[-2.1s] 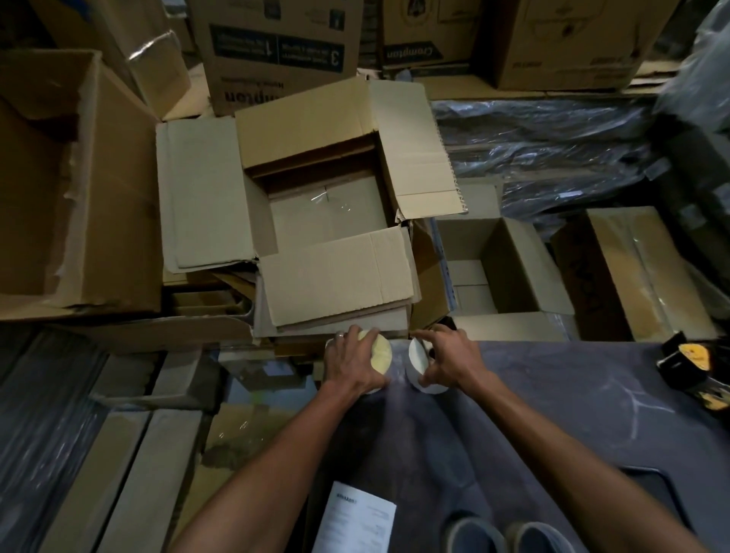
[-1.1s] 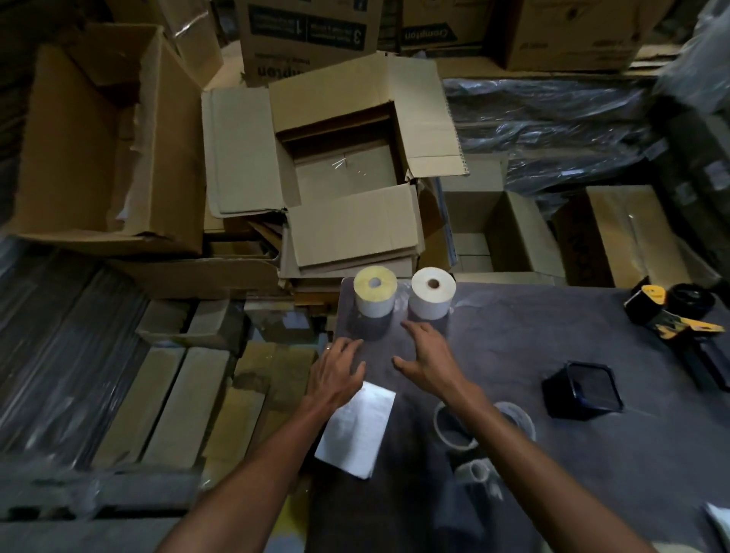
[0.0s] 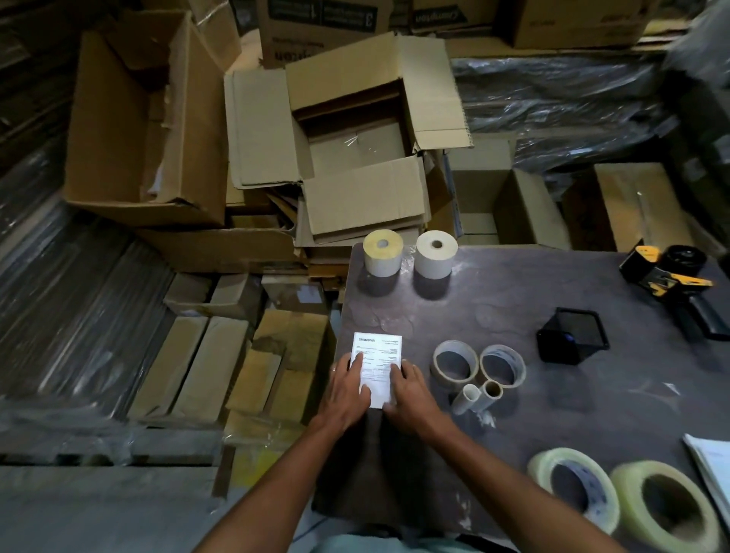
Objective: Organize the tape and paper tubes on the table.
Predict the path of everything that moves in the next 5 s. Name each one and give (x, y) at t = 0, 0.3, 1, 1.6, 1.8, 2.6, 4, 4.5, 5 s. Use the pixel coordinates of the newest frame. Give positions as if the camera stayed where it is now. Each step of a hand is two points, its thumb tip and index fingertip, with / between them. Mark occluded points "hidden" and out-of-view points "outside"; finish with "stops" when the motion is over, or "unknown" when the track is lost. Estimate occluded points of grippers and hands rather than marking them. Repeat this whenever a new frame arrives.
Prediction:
clear tape roll with white printed core: (573, 490) (573, 490) (573, 490) (578, 494) (570, 487) (574, 408) (493, 266) stops
yellowish tape roll with brown core: (665, 507) (665, 507) (665, 507) (659, 508) (659, 505) (676, 405) (552, 264) stops
left hand: (364, 389)/(357, 354) (371, 415)/(371, 386) (535, 531)/(531, 482) (632, 545)/(597, 449) (616, 546)/(595, 453) (617, 457)/(604, 374) (527, 271)/(502, 237) (527, 269)/(501, 234) (533, 264)/(511, 235)
right hand: (383, 403)/(394, 363) (400, 430)/(402, 387) (582, 538)/(576, 484) outside/(650, 463) outside/(645, 462) (677, 452)/(670, 366) (556, 275)/(550, 238) (554, 276)/(548, 238) (554, 277)/(554, 237)

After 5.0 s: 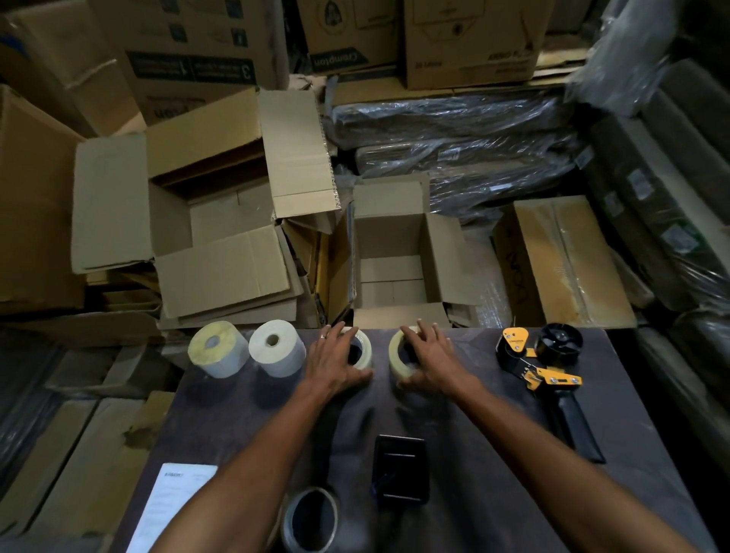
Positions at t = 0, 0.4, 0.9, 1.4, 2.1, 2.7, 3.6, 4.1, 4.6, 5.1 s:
left hand: (371, 369)/(354, 327) (404, 391)/(401, 362) (489, 549)/(481, 496) outside outside outside outside outside outside outside
right hand: (400, 382)/(406, 326) (433, 409)/(441, 368) (504, 531)/(508, 475) outside outside outside outside outside outside outside

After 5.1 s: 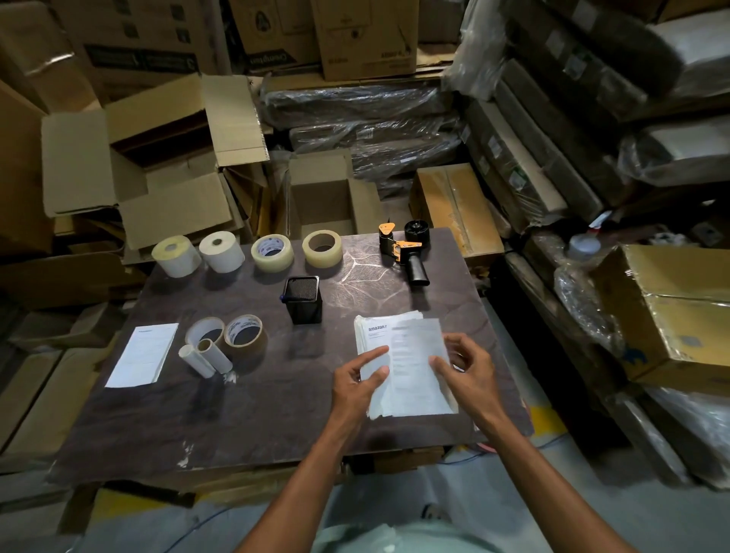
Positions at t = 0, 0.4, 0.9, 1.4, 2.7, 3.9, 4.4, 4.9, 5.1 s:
stack of printed papers: (405, 365) (398, 362) (403, 358) (413, 357) (409, 362) (302, 403) (184, 427) (138, 391) (133, 370)
left hand: (388, 370)/(386, 352) (390, 368)/(384, 351) (389, 363)/(386, 349) (389, 363)/(387, 349) (395, 397)/(413, 388) (268, 414)/(276, 394) (134, 436)/(138, 421) (87, 391)/(94, 380) (87, 375)/(98, 361)
right hand: (434, 359)/(439, 342) (426, 361)/(427, 337) (431, 351)/(438, 341) (442, 350)/(448, 335) (426, 386)/(427, 358) (320, 411)/(310, 386) (189, 441)/(191, 409) (133, 397)/(137, 370) (127, 376)/(132, 351)

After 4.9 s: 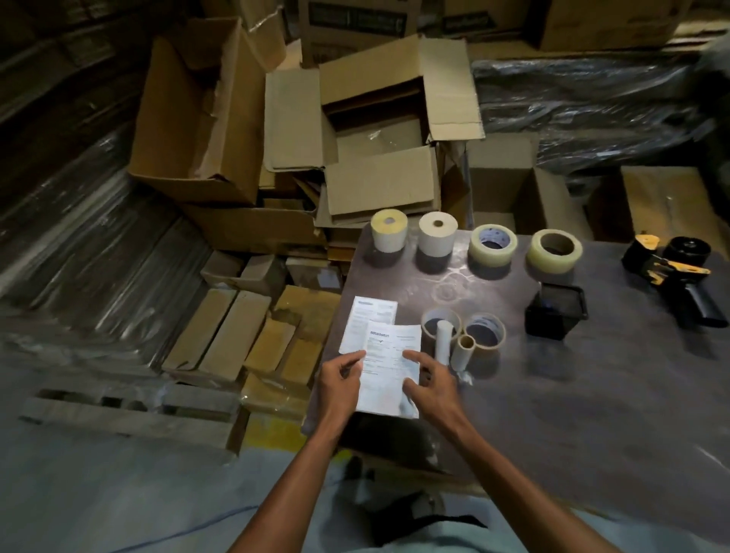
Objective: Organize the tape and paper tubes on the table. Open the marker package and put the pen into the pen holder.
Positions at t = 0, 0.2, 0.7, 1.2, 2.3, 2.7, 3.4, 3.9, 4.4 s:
stack of printed papers: (389, 369) (374, 344) (369, 326) stops
white paper tube: (443, 341) (439, 342) (406, 332) stops
left hand: (357, 361)/(360, 350) (343, 340)/(350, 328) (340, 325)/(350, 315) (349, 330)/(353, 316) (339, 330)/(351, 311) (345, 333)/(352, 313) (405, 389)/(412, 368) (499, 476)/(505, 453) (636, 484)/(637, 463)
right hand: (403, 380)/(402, 351) (386, 353)/(387, 328) (376, 335)/(382, 314) (380, 332)/(383, 316) (382, 329)/(378, 308) (393, 339)/(386, 314) (434, 388)/(431, 363) (541, 488)/(533, 455) (721, 520)/(710, 485)

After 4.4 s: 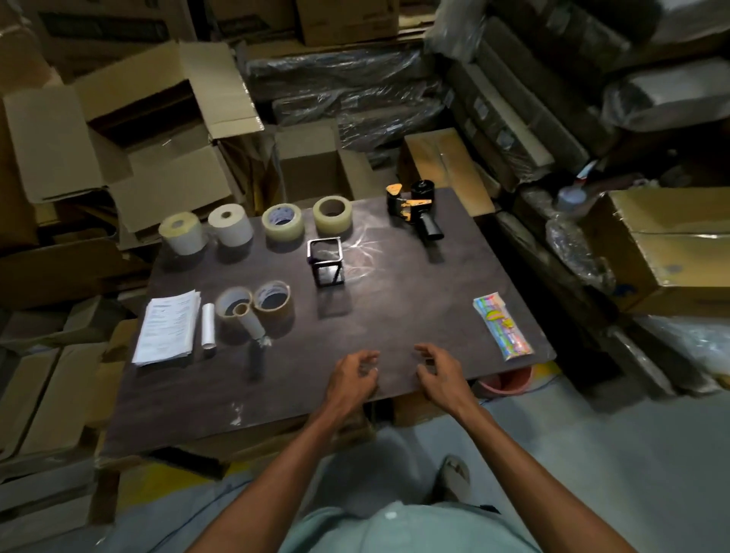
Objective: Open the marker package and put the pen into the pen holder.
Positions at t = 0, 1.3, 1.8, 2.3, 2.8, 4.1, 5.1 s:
plastic marker package: (502, 325) (434, 321) (402, 323) (385, 313) (383, 310) (391, 323) (401, 315)
left hand: (378, 371)/(381, 356) (418, 319)/(419, 318) (402, 316)/(401, 313) (382, 309)/(362, 298) (379, 309)/(388, 298) (395, 316)/(395, 310) (407, 308)/(407, 304)
right hand: (427, 371)/(424, 351) (446, 311)/(437, 308) (419, 316)/(416, 303) (405, 325)/(403, 308) (402, 324)/(400, 307) (416, 327)/(410, 322) (424, 326)/(420, 299)

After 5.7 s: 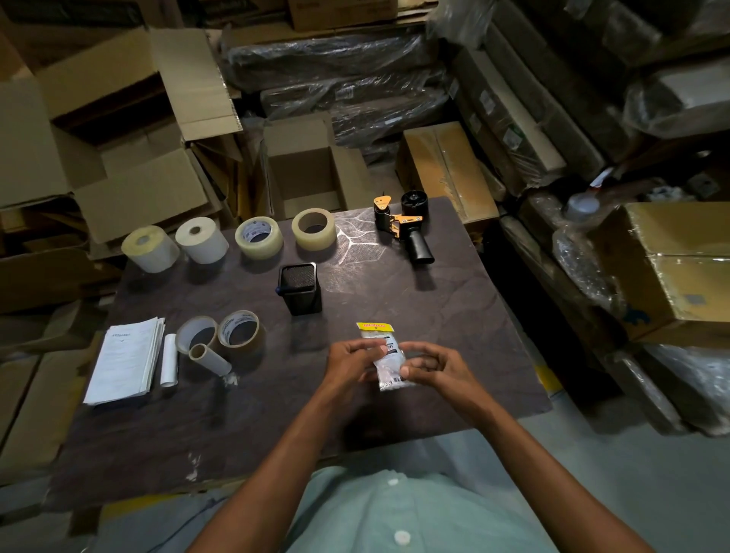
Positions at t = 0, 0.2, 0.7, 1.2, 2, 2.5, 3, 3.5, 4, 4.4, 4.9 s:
plastic marker package: (384, 356) (386, 358) (373, 345) (366, 342) (367, 324) (389, 307) (349, 295) (331, 310) (297, 333) (262, 343) (269, 359)
bunch of colored marker pens: hidden hidden hidden hidden hidden (402, 349) (388, 357) (385, 348) (368, 361) (361, 359) (357, 313)
left hand: (386, 355)/(387, 348) (386, 355)/(386, 349) (371, 341)/(373, 333) (363, 346)/(374, 328) (378, 330)/(388, 309) (403, 316)/(416, 303) (359, 299)/(374, 283) (343, 315)/(349, 294) (310, 334)/(308, 310) (265, 344)/(260, 320) (277, 360)/(276, 339)
right hand: (402, 375)/(399, 350) (403, 377)/(398, 351) (417, 350)/(398, 356) (403, 378)/(399, 377) (411, 365)/(403, 362) (414, 335)/(397, 340) (392, 345)/(373, 351) (386, 326)/(370, 338) (365, 352)/(356, 354) (375, 360)/(369, 361) (369, 313)/(366, 312)

